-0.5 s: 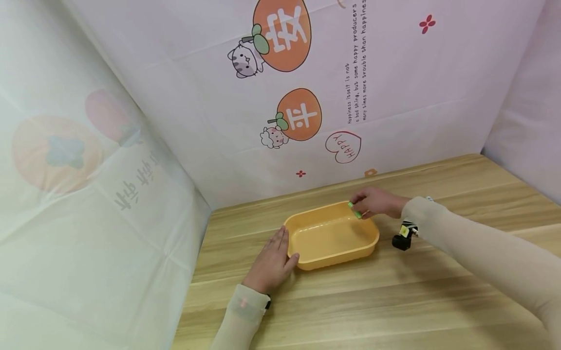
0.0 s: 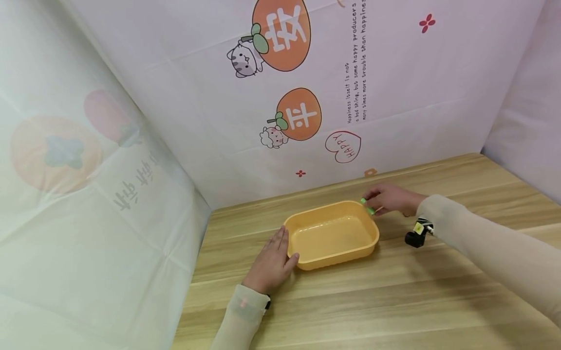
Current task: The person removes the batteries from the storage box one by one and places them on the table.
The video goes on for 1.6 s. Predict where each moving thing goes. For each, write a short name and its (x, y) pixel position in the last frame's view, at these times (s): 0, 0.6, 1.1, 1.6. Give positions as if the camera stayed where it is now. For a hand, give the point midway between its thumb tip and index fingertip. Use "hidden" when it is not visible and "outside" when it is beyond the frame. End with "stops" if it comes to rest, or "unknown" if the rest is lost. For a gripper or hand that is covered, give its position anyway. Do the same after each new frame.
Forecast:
green battery: (367, 206) (386, 203) (398, 202) hidden
right hand: (369, 204) (387, 199) (399, 198) unknown

